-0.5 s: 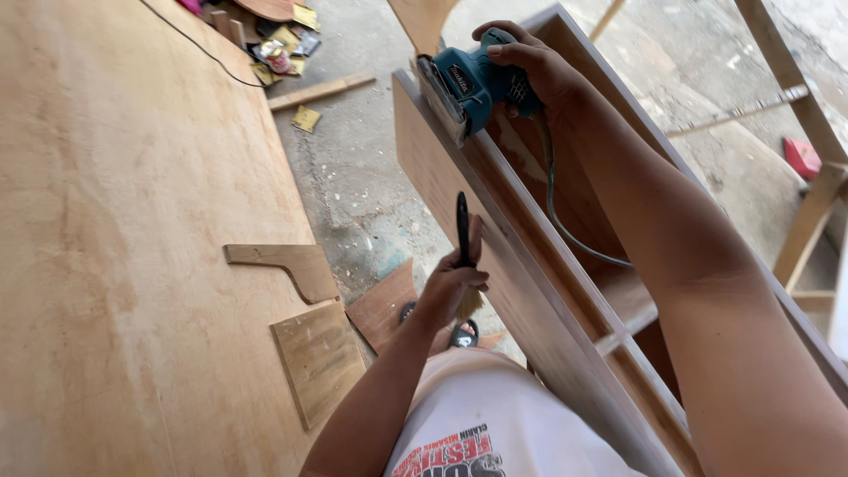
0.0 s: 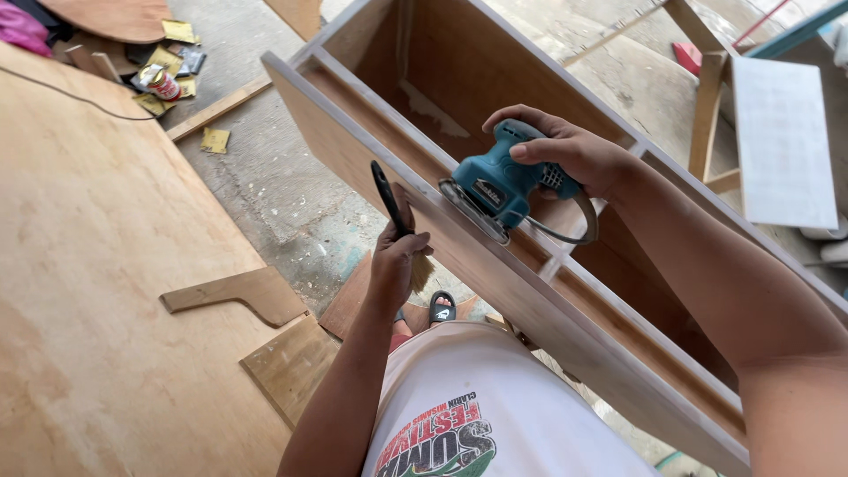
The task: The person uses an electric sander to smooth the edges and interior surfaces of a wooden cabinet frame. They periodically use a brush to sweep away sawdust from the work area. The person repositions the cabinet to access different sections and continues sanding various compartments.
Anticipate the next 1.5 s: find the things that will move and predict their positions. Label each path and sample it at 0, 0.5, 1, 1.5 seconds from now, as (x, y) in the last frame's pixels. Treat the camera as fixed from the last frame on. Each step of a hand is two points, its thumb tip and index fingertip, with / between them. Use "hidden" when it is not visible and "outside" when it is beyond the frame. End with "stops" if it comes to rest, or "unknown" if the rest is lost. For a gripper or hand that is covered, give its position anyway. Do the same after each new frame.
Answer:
teal electric palm sander: (504, 180) (594, 260) (699, 358) outside
black-handled paintbrush: (401, 227) (409, 224) (514, 261) (581, 375)
left hand: (429, 237)/(418, 224) (435, 216)/(405, 185) (498, 252)/(516, 234) (559, 345)/(596, 339)
right hand: (513, 150)/(490, 118) (605, 239)/(568, 193) (720, 343)/(679, 301) outside

